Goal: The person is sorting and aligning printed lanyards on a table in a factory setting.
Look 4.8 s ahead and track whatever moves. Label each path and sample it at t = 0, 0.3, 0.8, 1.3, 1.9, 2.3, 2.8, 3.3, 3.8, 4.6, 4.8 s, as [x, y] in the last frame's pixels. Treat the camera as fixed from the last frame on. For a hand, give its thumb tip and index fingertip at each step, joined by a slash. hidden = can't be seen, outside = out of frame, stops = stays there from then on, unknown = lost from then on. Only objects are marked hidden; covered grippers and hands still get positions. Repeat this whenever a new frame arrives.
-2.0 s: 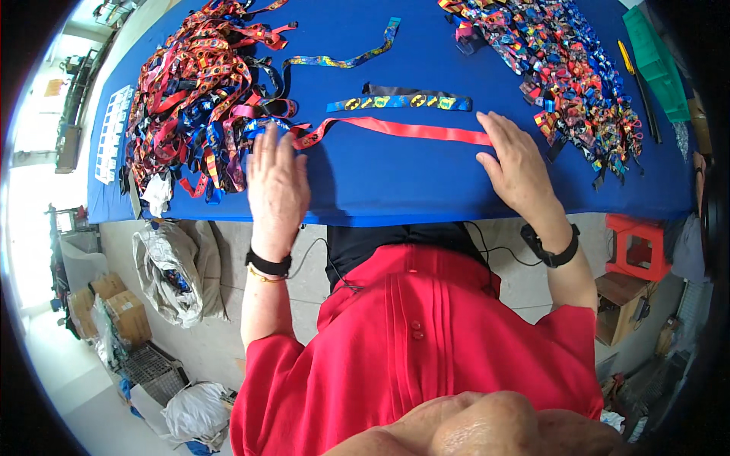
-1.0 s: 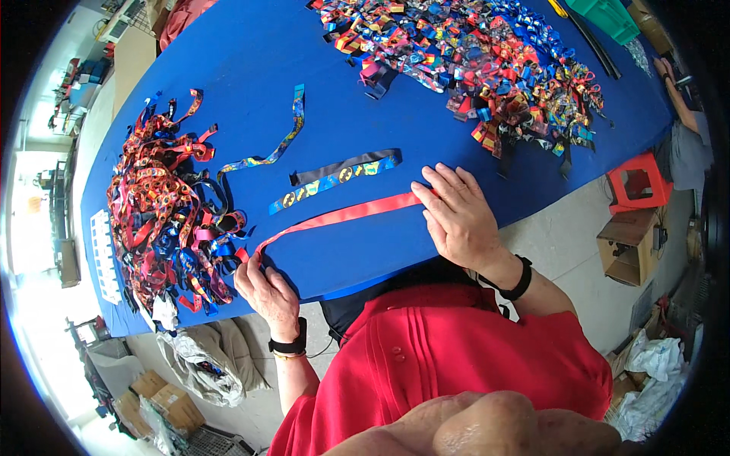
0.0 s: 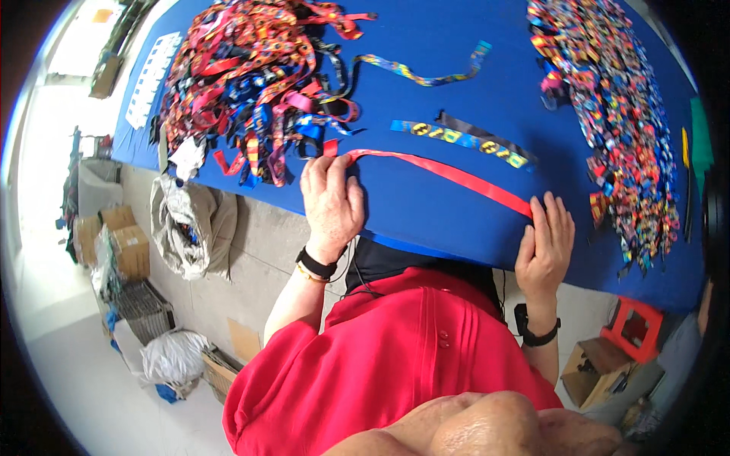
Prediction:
red cartoon-print lanyard: [440, 169] [447, 167] [448, 163] [450, 161] [441, 179] [443, 184] [442, 194] [442, 190] [441, 191] [440, 203] [442, 204]
left hand: [350, 180]/[347, 155] [356, 180]/[351, 155] [358, 179]/[350, 156] [356, 175]/[349, 158] [343, 177]/[341, 168] [328, 171]/[331, 172] [310, 167]/[325, 163] [284, 167]/[308, 157] [297, 166]/[308, 162] [305, 171]/[293, 165] [297, 171]/[282, 162]
right hand: [534, 227]/[538, 200] [537, 226]/[540, 199] [538, 225]/[542, 197] [538, 223]/[539, 198] [546, 218]/[547, 208] [559, 223]/[557, 222] [559, 217]/[558, 213] [552, 215]/[558, 212] [550, 216]/[557, 214] [560, 229]/[571, 225] [563, 224]/[579, 214]

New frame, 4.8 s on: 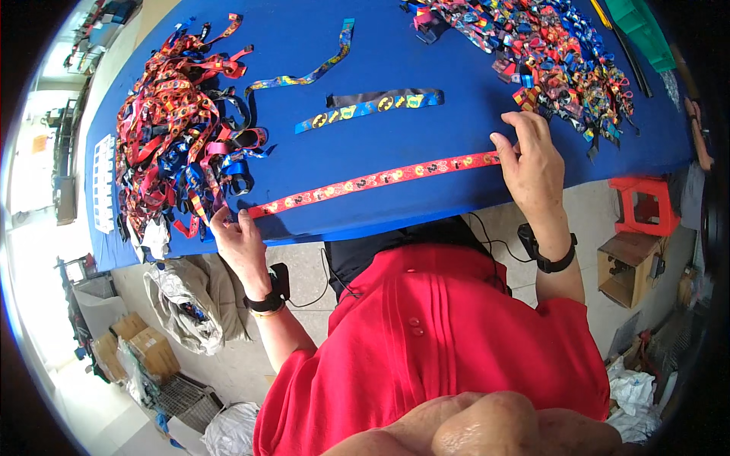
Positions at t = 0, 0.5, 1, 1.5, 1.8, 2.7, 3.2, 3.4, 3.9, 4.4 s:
blue and yellow Batman lanyard: [383, 103] [383, 103] [361, 163] [363, 156] [363, 139] [370, 145] stops
blue lanyard with white print: [246, 153] [246, 153] [246, 153] [246, 153] [246, 153] [246, 153] [246, 153] [241, 155] [217, 155] [299, 182]
black shark-print lanyard: [372, 96] [372, 96] [364, 117] hidden hidden hidden hidden hidden hidden hidden
left hand: [243, 210]/[228, 208] [303, 192]/[293, 185] [352, 192]/[356, 158] [321, 175]/[312, 178] [281, 171]/[276, 174] [256, 177]/[251, 183] [251, 185]/[245, 191] [236, 177]/[228, 184] [227, 164]/[221, 164] [369, 199]/[367, 186]
right hand: [497, 136]/[508, 118] [442, 117]/[440, 82] [383, 175]/[380, 165] [423, 142]/[427, 137] [452, 118]/[458, 114] [486, 125]/[499, 127] [486, 133]/[499, 114] [488, 129]/[497, 107] [486, 124]/[489, 105] [402, 203]/[398, 185]

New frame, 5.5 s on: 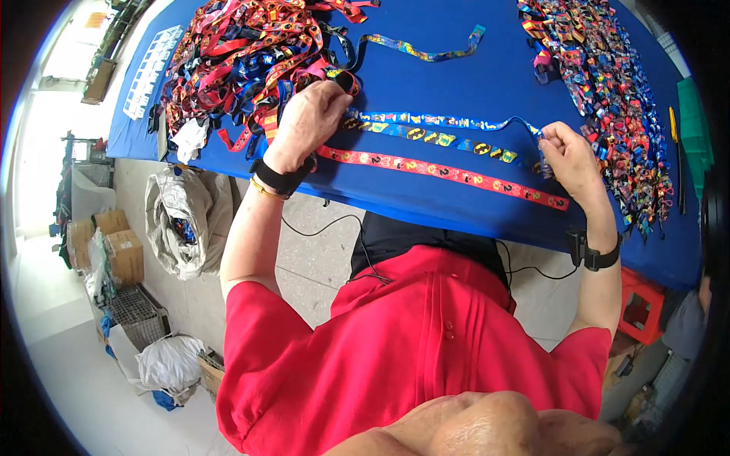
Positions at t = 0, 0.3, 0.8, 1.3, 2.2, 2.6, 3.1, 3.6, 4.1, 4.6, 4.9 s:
blue lanyard with white print: [443, 121] [450, 121] [451, 115] [453, 120] [463, 122] [460, 123] [464, 124] [456, 112] stops
left hand: [349, 100]/[343, 97] [351, 108]/[338, 106] [331, 99]/[324, 100] [331, 113]/[327, 106] [343, 140]/[345, 111] [354, 143]/[356, 101] [359, 145]/[366, 103] [350, 179]/[345, 135] [350, 191]/[331, 152] [342, 193]/[322, 160] [314, 207]/[308, 204]
right hand: [542, 141]/[544, 143] [546, 135]/[548, 138] [552, 144]/[553, 152] [572, 161]/[581, 155] [552, 180]/[561, 163] [540, 175]/[554, 148] [538, 183]/[554, 154] [546, 191]/[566, 162] [533, 248]/[532, 241] [510, 252]/[508, 247] [523, 249]/[522, 245]

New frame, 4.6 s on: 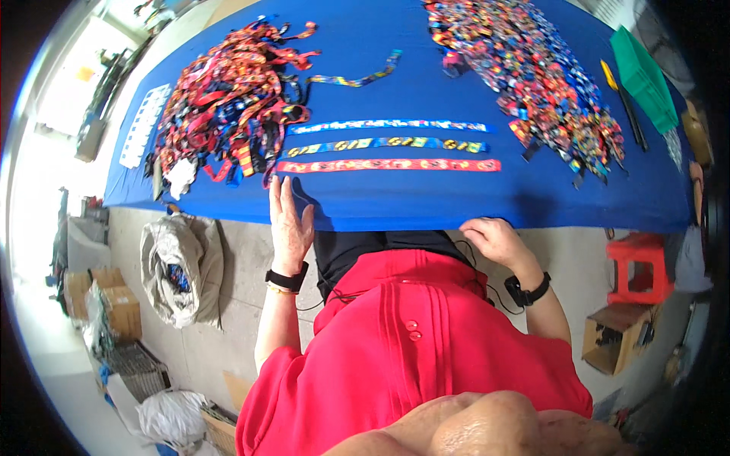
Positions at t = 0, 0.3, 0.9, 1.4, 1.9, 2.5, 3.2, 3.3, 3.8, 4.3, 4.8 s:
left hand: [306, 208]/[285, 178] [288, 233]/[284, 231] [303, 262]/[307, 264] [343, 260]/[348, 261] [346, 263]/[345, 258] [341, 262]/[343, 259] [342, 263]/[344, 259] [341, 261]/[343, 257] [338, 259]/[340, 256] [319, 269]/[325, 270] [297, 287]/[302, 286]
right hand: [467, 233]/[466, 231] [476, 224]/[475, 221] [480, 214]/[477, 194] [489, 202]/[495, 195] [497, 201]/[503, 195] [499, 202]/[503, 195] [498, 204]/[501, 196] [497, 203]/[501, 195] [495, 203]/[497, 195] [485, 194]/[490, 186] [348, 203]/[343, 196]

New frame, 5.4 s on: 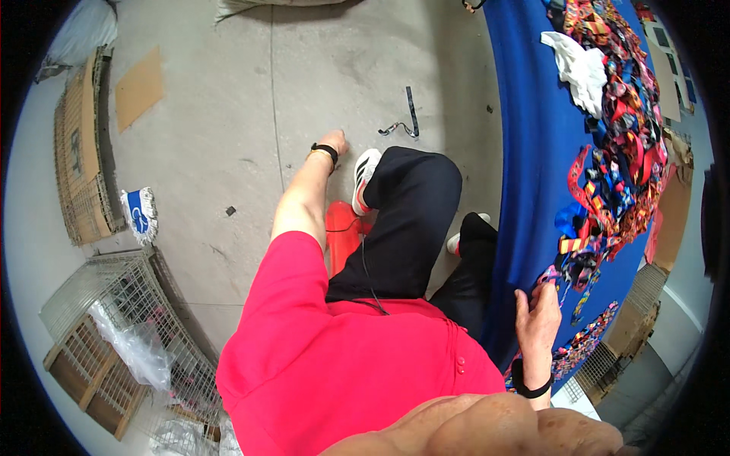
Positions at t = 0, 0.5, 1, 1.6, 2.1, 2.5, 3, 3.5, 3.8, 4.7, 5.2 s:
black shark-print lanyard: [413, 133] [413, 133] [413, 140] [412, 141] [394, 118] [315, 43] [337, 114] [494, 321] [503, 321] [502, 319] [536, 312]
left hand: [345, 146]/[343, 141] [364, 153]/[379, 145] [368, 155]/[376, 149] [367, 161]/[374, 149] [364, 115]/[361, 105] [302, 49]/[305, 42] [334, 132]/[341, 126] [494, 368]/[513, 351] [505, 341]/[525, 327] [536, 286]/[531, 278] [582, 265]/[578, 257]
right hand: [522, 295]/[537, 296] [516, 319]/[533, 307] [514, 331]/[532, 314] [503, 351]/[521, 332] [511, 334]/[530, 317] [514, 300]/[530, 299] [517, 299]/[536, 297] [486, 356]/[516, 334] [505, 366]/[515, 357] [499, 376]/[499, 372] [519, 379]/[518, 376]

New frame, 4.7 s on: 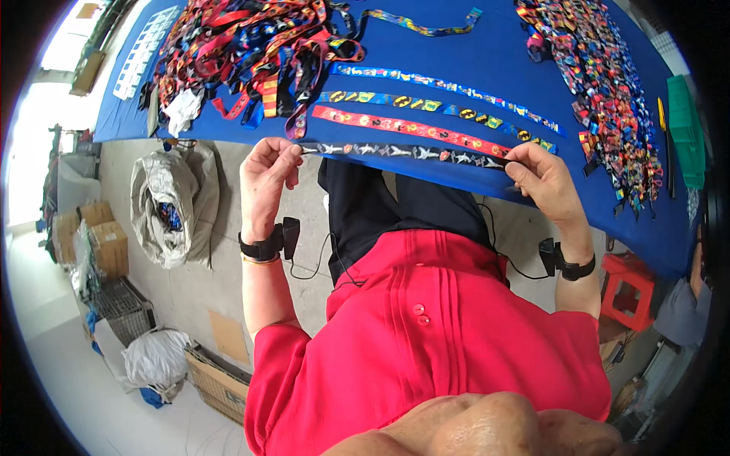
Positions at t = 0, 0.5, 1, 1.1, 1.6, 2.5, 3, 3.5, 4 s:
black shark-print lanyard: [406, 152] [440, 91] [446, 83] [447, 83] [452, 85] [442, 80] stops
left hand: [296, 147]/[294, 150] [314, 67]/[311, 72] [334, 51]/[327, 56] [337, 53]/[328, 58] [346, 53]/[341, 55] [308, 61]/[300, 54] [272, 117]/[266, 111] [260, 107]/[257, 104] [265, 109]/[260, 105]
right hand: [507, 166]/[506, 162] [557, 123]/[556, 123] [553, 112]/[555, 110] [554, 113]/[557, 111] [554, 113]/[559, 114] [559, 114]/[565, 114] [569, 169]/[571, 167] [572, 170]/[574, 168] [578, 174]/[580, 173]

